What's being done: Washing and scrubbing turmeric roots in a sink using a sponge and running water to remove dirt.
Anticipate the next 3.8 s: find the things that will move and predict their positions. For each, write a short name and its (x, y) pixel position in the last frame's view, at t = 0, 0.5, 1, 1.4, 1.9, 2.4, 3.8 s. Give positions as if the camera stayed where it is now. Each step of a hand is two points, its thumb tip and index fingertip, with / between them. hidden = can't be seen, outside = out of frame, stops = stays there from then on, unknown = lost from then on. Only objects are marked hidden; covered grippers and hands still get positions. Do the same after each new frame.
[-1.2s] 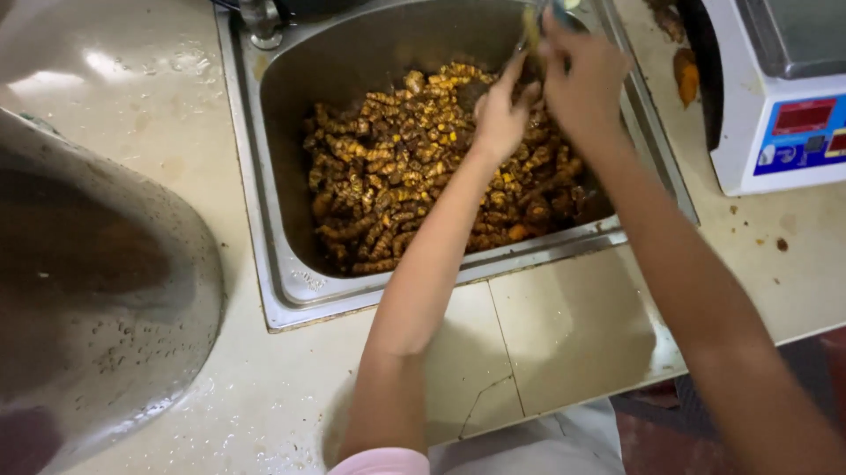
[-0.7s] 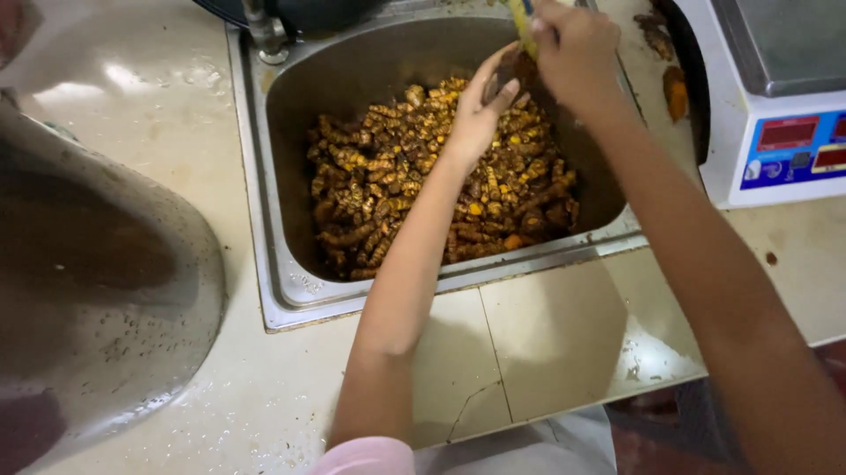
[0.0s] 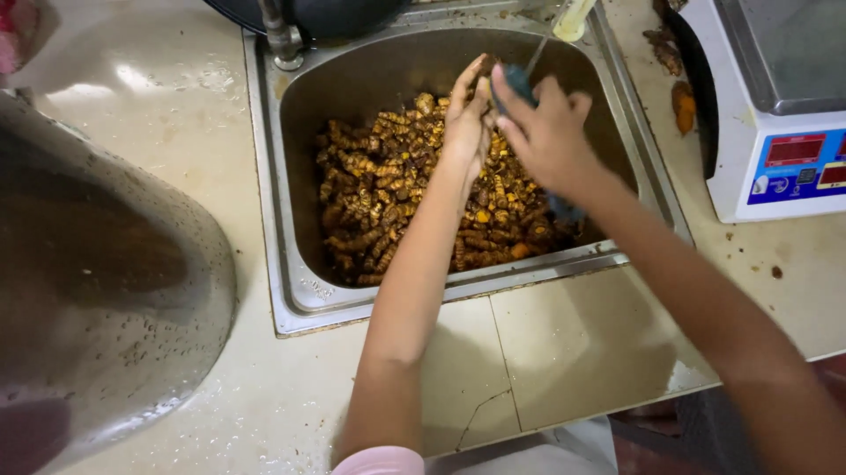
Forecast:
blue scrub brush with yellow bristles: (531, 112) (536, 122) (577, 117) (555, 131) (551, 105) (517, 101) (543, 124)
knobby brown turmeric root: (486, 79) (500, 74) (526, 83) (501, 85) (501, 96) (475, 101) (510, 84)
left hand: (486, 87)/(486, 59) (499, 84)/(499, 51) (531, 92)/(518, 66) (527, 93)/(498, 73) (524, 112)/(504, 67) (477, 116)/(490, 85) (536, 98)/(520, 63)
right hand: (501, 113)/(493, 65) (506, 117)/(509, 70) (592, 81)/(599, 58) (557, 110)/(561, 81) (540, 114)/(576, 59) (521, 117)/(511, 70) (532, 108)/(554, 68)

